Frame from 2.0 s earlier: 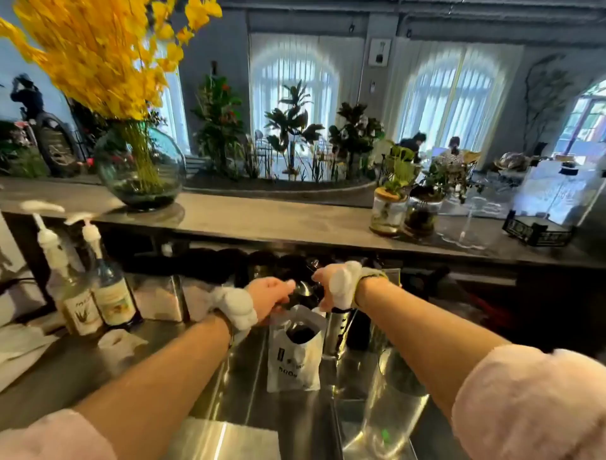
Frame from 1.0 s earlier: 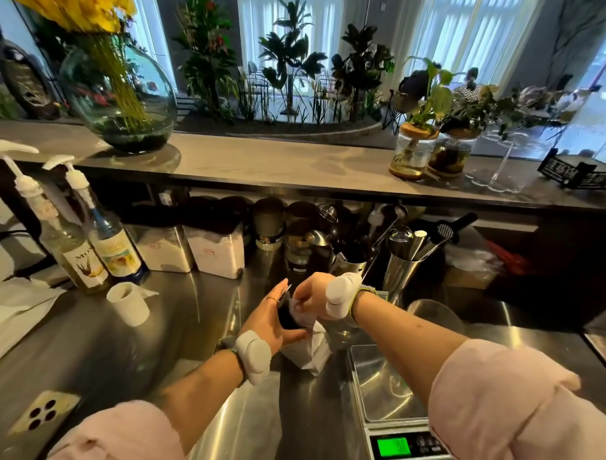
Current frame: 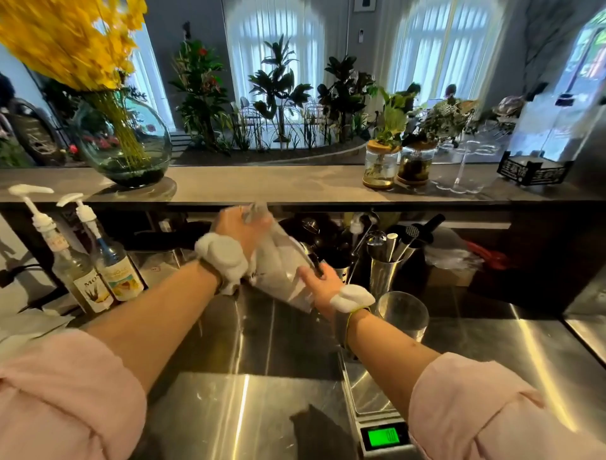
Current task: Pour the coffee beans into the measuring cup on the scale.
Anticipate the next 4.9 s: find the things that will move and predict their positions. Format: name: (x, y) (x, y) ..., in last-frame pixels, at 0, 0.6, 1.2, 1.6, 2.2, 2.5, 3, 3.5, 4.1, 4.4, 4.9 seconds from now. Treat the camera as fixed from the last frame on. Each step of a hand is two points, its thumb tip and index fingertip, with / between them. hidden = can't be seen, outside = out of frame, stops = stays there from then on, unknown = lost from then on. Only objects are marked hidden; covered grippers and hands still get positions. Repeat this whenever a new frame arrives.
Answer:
white coffee bean bag: (279, 263) (450, 185) (507, 245) (499, 260) (495, 263) (499, 257) (506, 252) (505, 253) (499, 252) stops
left hand: (268, 210)/(260, 224) (409, 123)/(399, 150) (422, 234)/(428, 233) (414, 268)/(424, 264) (400, 279)/(417, 278) (401, 278)/(418, 276) (397, 278)/(416, 276) (398, 278)/(412, 277) stops
right hand: (299, 262)/(321, 261) (474, 206)/(396, 200) (529, 234)/(468, 232) (522, 249)/(469, 245) (506, 247)/(473, 246) (508, 244)/(477, 236) (526, 239)/(481, 228) (529, 242)/(482, 229) (521, 239)/(479, 228) (506, 236)/(481, 227) (508, 234)/(481, 226)

